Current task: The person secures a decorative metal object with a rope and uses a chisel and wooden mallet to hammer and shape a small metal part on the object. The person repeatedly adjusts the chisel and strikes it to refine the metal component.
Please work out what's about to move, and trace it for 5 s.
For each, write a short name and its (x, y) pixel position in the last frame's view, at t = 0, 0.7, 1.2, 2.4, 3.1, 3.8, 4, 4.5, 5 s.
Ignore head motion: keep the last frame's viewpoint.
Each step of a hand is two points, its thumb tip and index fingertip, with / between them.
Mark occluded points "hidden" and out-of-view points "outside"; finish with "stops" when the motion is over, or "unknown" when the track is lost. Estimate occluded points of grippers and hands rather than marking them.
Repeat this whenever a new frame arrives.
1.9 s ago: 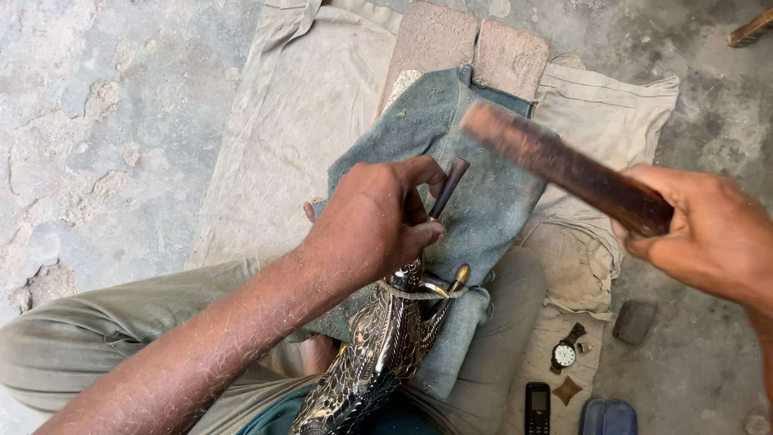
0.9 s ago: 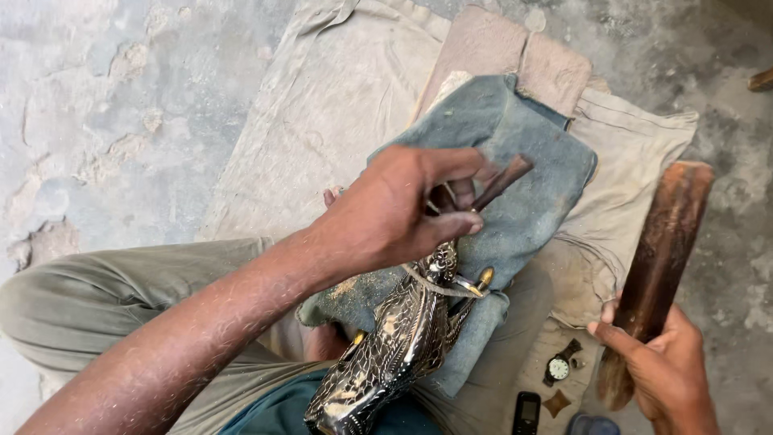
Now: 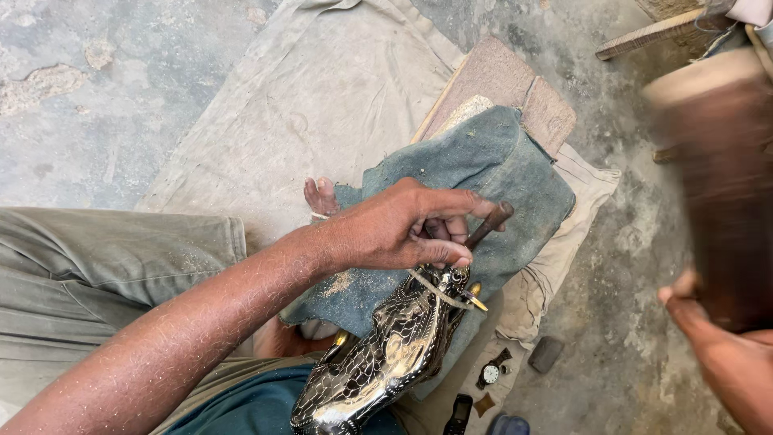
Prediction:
dark wooden mallet stick: (725, 205) (622, 258) (597, 269) (602, 310) (494, 341) hidden hidden hidden hidden
small metal chisel: (486, 228) (483, 232) (482, 238) (507, 268) (452, 266) hidden hidden hidden hidden
engraved metal animal figurine: (386, 353) (386, 353) (386, 353) (386, 353) (386, 353) (388, 344) (388, 353) (335, 359) (344, 365)
left hand: (466, 264)/(498, 210) (468, 268)/(499, 214) (471, 273)/(506, 225) (480, 286)/(528, 251) (483, 292)/(510, 247) (344, 423)/(337, 317) (346, 410)/(338, 310) (279, 368)/(285, 283) (304, 403)/(294, 319)
right hand: (675, 298)/(687, 260) (674, 306)/(669, 264) (660, 330)/(656, 287) (551, 365)/(563, 342) (462, 374)/(482, 349) (366, 381)/(369, 336) (357, 397)/(371, 347) outside/(322, 415) outside/(325, 433)

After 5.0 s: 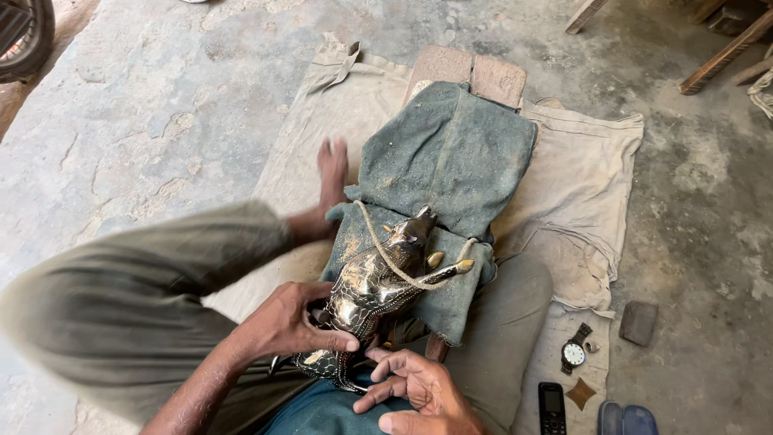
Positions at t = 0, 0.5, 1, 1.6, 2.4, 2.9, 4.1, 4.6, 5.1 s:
dark wooden mallet stick: hidden hidden hidden hidden hidden (547, 339) (604, 111) (549, 117) (574, 132)
engraved metal animal figurine: (366, 300) (344, 285) (347, 277) (372, 271) (417, 251) (406, 246) (400, 245) stops
thin beige rope: (405, 277) (405, 277) (401, 317) (398, 313) (427, 264) (410, 256) stops
left hand: (349, 351)/(340, 299) (327, 358)/(319, 281) (323, 343)/(318, 272) (367, 343)/(357, 235) (432, 296)/(403, 213) (363, 276)/(387, 228) (441, 178)/(427, 166) (445, 179)/(434, 154) (448, 183)/(440, 154)
right hand: (384, 420)/(374, 379) (430, 383)/(433, 381) (481, 270)/(486, 247) (463, 260)/(470, 240) (464, 262)/(464, 255) (562, 330)/(603, 303) (590, 190)/(592, 160) (595, 177)/(565, 151) (586, 193)/(570, 155)

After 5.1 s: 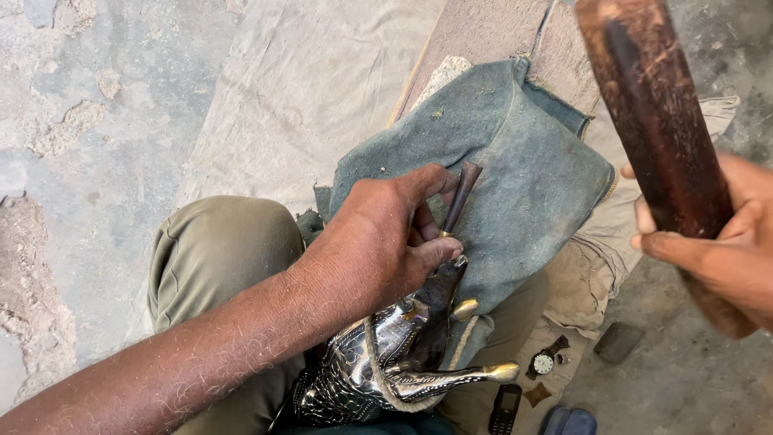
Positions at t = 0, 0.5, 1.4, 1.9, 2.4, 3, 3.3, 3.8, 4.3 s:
dark wooden mallet stick: (662, 151) (652, 158) (609, 301) (665, 336) (677, 309) (694, 345) (682, 338) (621, 268) (649, 195)
small metal chisel: (459, 199) (471, 210) (509, 263) (513, 278) (520, 253) (526, 267) (522, 260) (504, 235) (479, 227)
left hand: (461, 253)/(458, 187) (463, 266)/(458, 216) (482, 293)/(530, 239) (497, 293)/(540, 268) (491, 282)/(540, 239) (491, 270)/(550, 246) (483, 278)/(536, 241) (471, 269)/(503, 205) (459, 270)/(471, 221)
right hand: (642, 246)/(640, 182) (641, 268)/(615, 218) (604, 356)/(618, 321) (588, 367)/(606, 346) (599, 361)/(639, 322) (599, 375)/(628, 354) (587, 374)/(628, 337) (611, 340)/(626, 296) (644, 292)/(668, 271)

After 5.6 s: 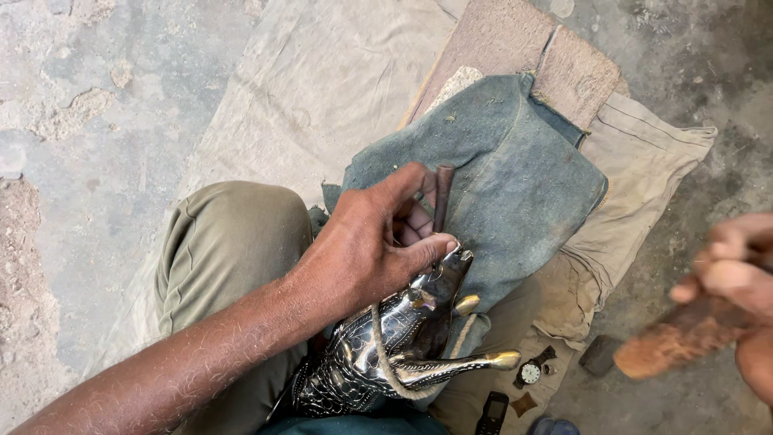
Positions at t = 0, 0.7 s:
dark wooden mallet stick: (694, 329) (619, 217)
small metal chisel: (441, 203) (487, 216)
left hand: (449, 249)/(422, 222) (469, 264)/(484, 211)
right hand: (658, 295)/(661, 247) (644, 279)/(622, 213)

